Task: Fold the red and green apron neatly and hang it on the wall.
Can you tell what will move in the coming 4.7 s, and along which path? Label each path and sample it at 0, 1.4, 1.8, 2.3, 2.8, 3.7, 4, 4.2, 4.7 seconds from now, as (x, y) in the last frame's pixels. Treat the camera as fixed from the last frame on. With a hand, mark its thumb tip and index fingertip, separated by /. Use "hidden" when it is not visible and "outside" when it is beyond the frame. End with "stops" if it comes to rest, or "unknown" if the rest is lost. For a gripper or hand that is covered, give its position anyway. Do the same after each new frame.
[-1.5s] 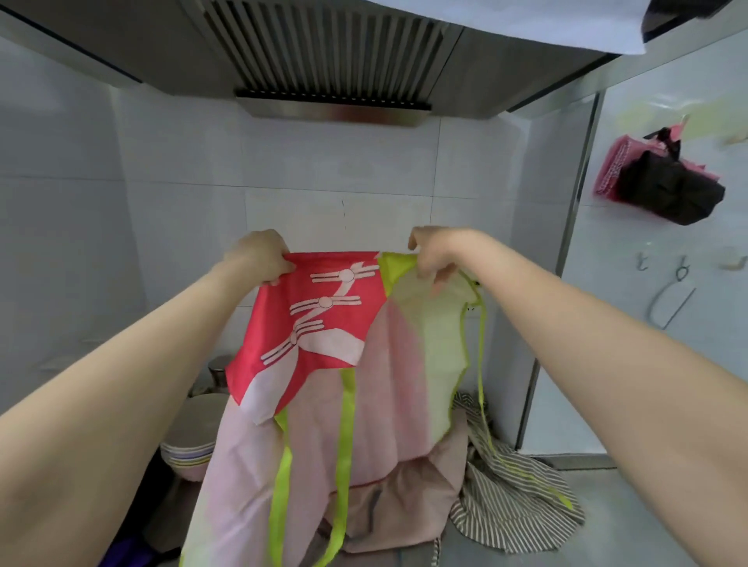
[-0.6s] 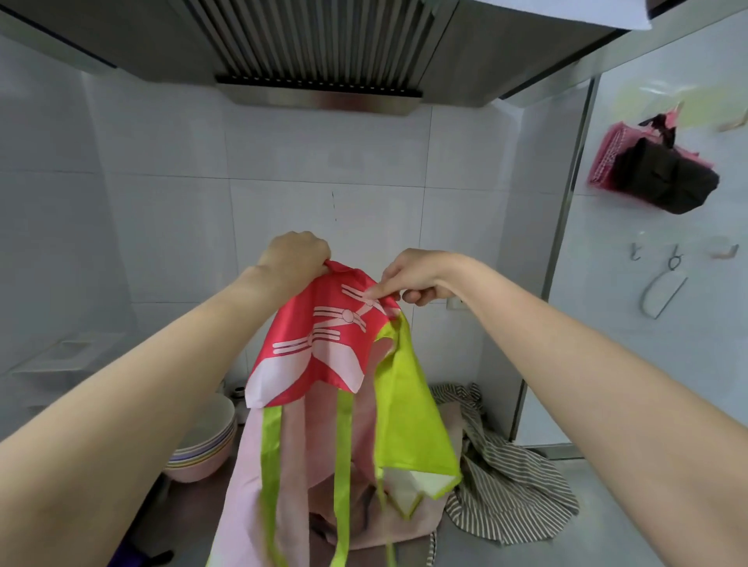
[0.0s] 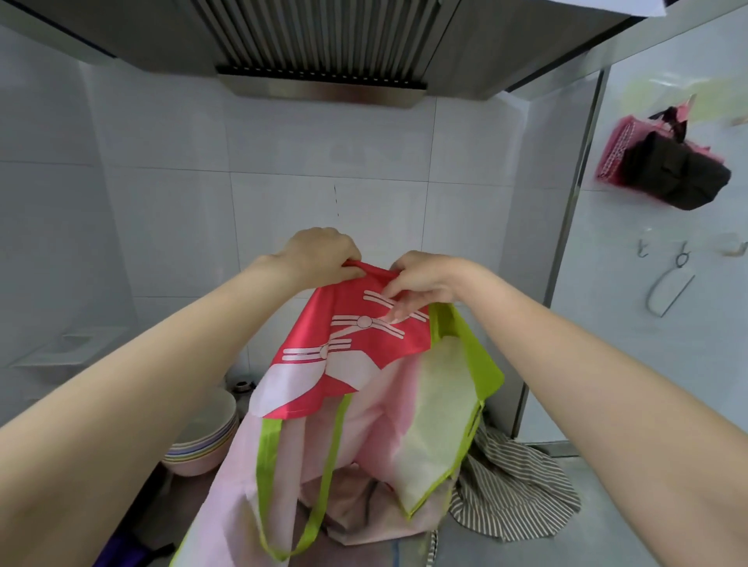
red and green apron: (351, 392) (393, 487) (391, 497) (388, 505) (365, 541) (374, 528) (386, 528) (375, 522) (365, 528)
left hand: (365, 264)/(346, 268) (273, 548)/(261, 541) outside outside outside outside outside outside outside
right hand: (385, 300)/(384, 300) (343, 503)/(325, 479) outside/(356, 543) outside outside outside outside outside (257, 566)/outside

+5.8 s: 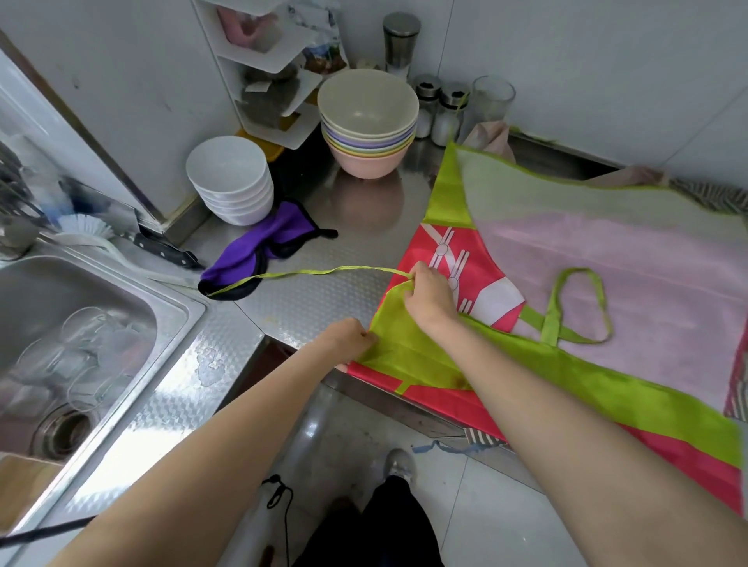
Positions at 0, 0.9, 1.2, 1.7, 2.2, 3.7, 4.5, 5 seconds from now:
red and green apron: (555, 327) (554, 326) (550, 326) (549, 336) (560, 321) (537, 368) (543, 328) (560, 381)
left hand: (376, 334)/(361, 354) (453, 281)/(464, 276) (485, 266)/(500, 249) (484, 273)/(503, 249) (496, 244)/(520, 232) (472, 324)/(506, 259) (485, 209)/(489, 200) (406, 354)/(420, 330)
right hand: (413, 286)/(413, 272) (548, 345)/(542, 316) (601, 288)/(581, 269) (544, 217)/(564, 183) (609, 188)/(606, 181) (562, 350)/(598, 303) (654, 260)/(649, 249) (636, 399)/(607, 379)

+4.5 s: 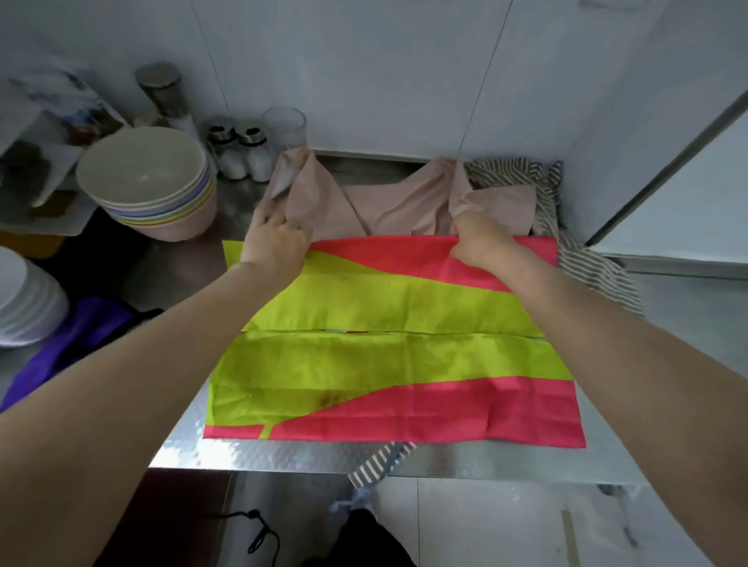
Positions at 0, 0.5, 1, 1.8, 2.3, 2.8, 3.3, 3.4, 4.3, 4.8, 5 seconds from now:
red and green apron: (392, 339) (408, 391) (408, 388) (377, 386) (375, 395) (363, 404) (379, 395) (382, 391) (378, 399) (368, 407) (338, 417)
left hand: (296, 244)/(302, 232) (255, 425)/(265, 392) (234, 391)/(217, 381) (223, 368)/(232, 362) (238, 362)/(236, 354) (226, 399)/(220, 400) (227, 406)/(216, 385) (225, 400)/(216, 383) (210, 388)/(205, 387) (194, 382)/(197, 382) (180, 357)/(168, 351)
right hand: (459, 245)/(455, 236) (473, 383)/(453, 369) (308, 418)/(311, 382) (251, 350)/(255, 328) (247, 356)/(224, 357) (236, 359)/(232, 368) (232, 361)/(219, 373) (231, 360)/(234, 362) (236, 338)/(238, 327) (240, 321)/(241, 313) (231, 306)/(236, 297)

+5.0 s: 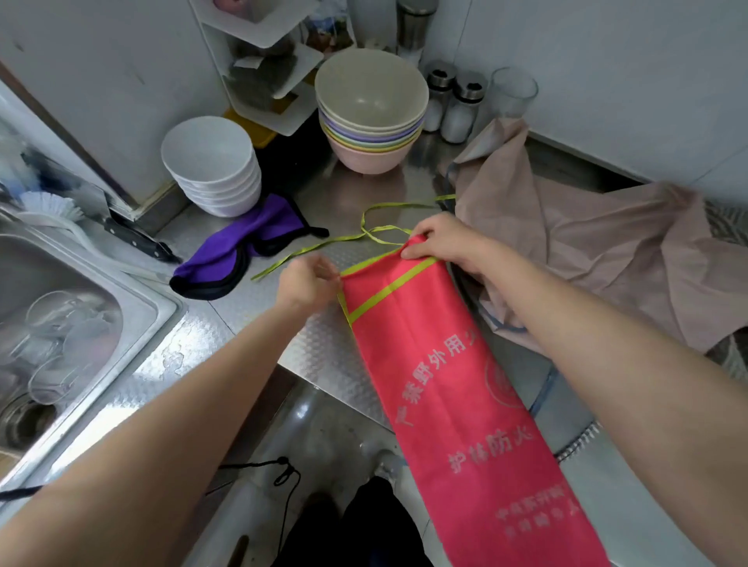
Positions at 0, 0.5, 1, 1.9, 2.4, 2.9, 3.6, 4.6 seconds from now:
red and green apron: (462, 409) (483, 331) (535, 301) (516, 321) (516, 321) (513, 331) (514, 326) (517, 317)
left hand: (337, 283)/(336, 275) (460, 226)/(466, 247) (504, 232)/(503, 232) (491, 269)/(485, 266) (482, 274)/(479, 256) (488, 276)/(488, 245) (499, 267)/(511, 246) (478, 300)/(508, 248)
right hand: (398, 257)/(402, 248) (556, 157)/(569, 138) (649, 113)/(662, 92) (555, 293)/(555, 291) (565, 275)/(585, 239) (501, 270)/(509, 238) (498, 273)/(501, 225) (518, 236)/(562, 199)

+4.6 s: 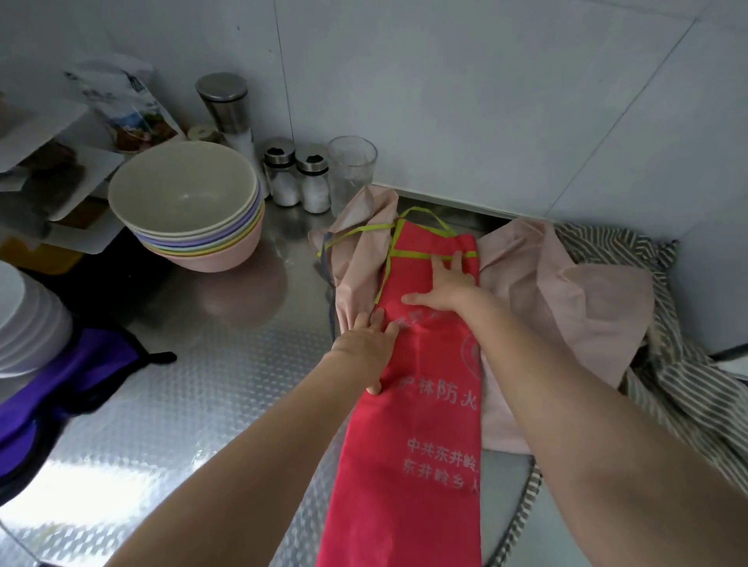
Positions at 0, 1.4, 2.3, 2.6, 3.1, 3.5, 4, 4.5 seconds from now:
red and green apron: (421, 392) (424, 439) (424, 443) (425, 414) (411, 401) (412, 402) (413, 396) (420, 385)
left hand: (372, 386)/(394, 316) (342, 537)/(339, 547) outside/(353, 554) (349, 530)/(343, 511) (310, 498)/(311, 513) (327, 489)/(326, 457) outside/(376, 480) (327, 469)/(328, 456)
right hand: (401, 300)/(436, 249) outside/(480, 512) outside (436, 535)/(440, 543) (442, 518)/(448, 530) (440, 499)/(447, 539) outside/(406, 491) (450, 494)/(449, 474)

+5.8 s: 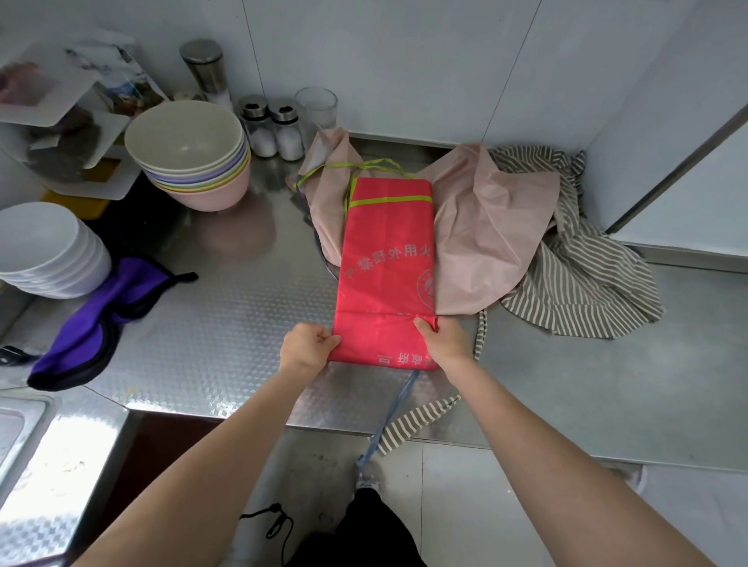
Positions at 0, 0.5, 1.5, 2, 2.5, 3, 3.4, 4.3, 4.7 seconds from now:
red and green apron: (388, 275) (389, 275) (384, 275) (388, 288) (391, 315) (388, 317) (389, 316) (393, 298) (391, 295)
left hand: (336, 338)/(331, 350) (337, 342)/(367, 316) (332, 361)/(357, 304) (330, 347)/(335, 336) (328, 348)/(318, 357) (325, 332)/(325, 327) (351, 364)/(376, 335) (353, 326)/(337, 313) (349, 313)/(335, 309)
right hand: (417, 316)/(423, 325) (419, 319)/(428, 332) (417, 354)/(405, 311) (415, 342)/(417, 343) (416, 339)/(423, 359) (424, 337)/(429, 362) (411, 354)/(419, 325) (424, 332)/(422, 328) (433, 313)/(432, 325)

